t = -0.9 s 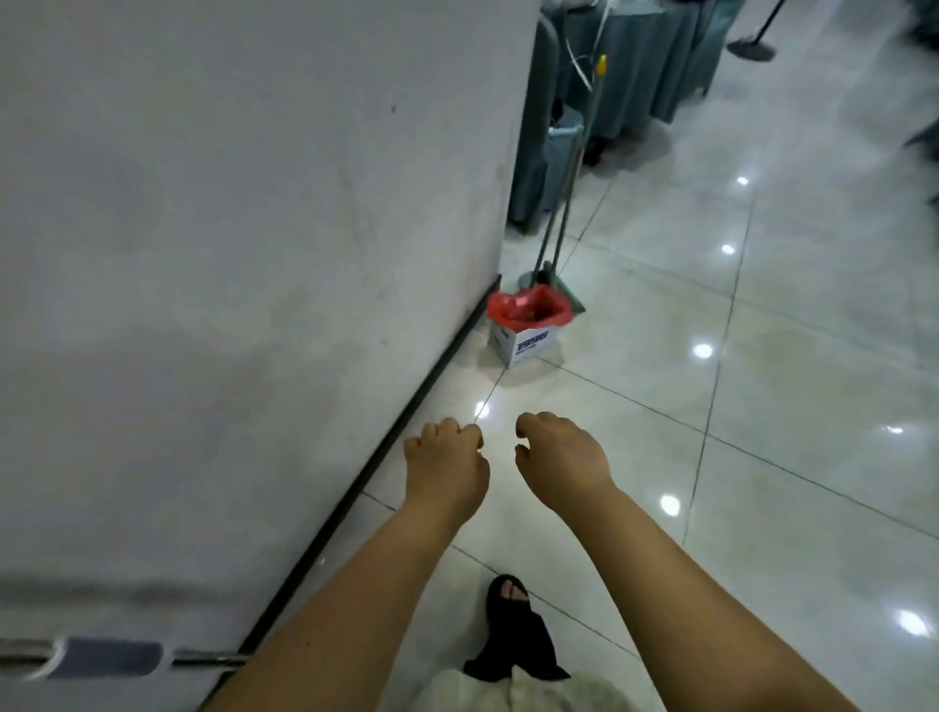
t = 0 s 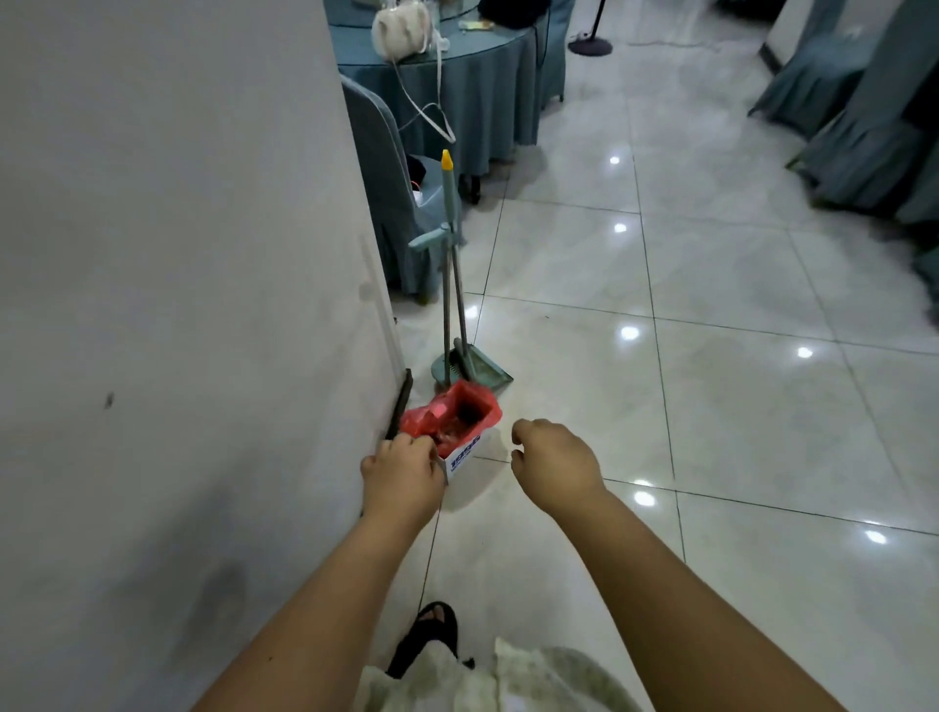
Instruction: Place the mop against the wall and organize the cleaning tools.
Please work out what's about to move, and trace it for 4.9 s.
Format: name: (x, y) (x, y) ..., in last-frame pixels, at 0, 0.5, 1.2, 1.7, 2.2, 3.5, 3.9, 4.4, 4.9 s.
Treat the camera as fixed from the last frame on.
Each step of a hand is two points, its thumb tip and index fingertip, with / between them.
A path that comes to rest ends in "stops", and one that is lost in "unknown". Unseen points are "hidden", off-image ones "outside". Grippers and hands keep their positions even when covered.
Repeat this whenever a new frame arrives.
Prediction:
teal broom and dustpan set: (455, 294) (455, 294) (455, 294) (460, 296) (515, 248) (478, 455) (402, 489) (372, 504) (358, 515)
left hand: (432, 457)/(429, 452) (481, 300)/(479, 298) (429, 224)/(424, 224) (441, 248)/(433, 238) (491, 185)/(490, 175) (442, 407)/(444, 382) (360, 447)/(363, 429) (316, 472)/(317, 456) (296, 485)/(291, 466)
right hand: (518, 442)/(517, 433) (535, 313)/(535, 315) (478, 210)/(474, 210) (454, 251)/(451, 248) (501, 201)/(504, 182) (473, 402)/(466, 383) (376, 447)/(373, 437) (338, 478)/(346, 471) (324, 491)/(328, 475)

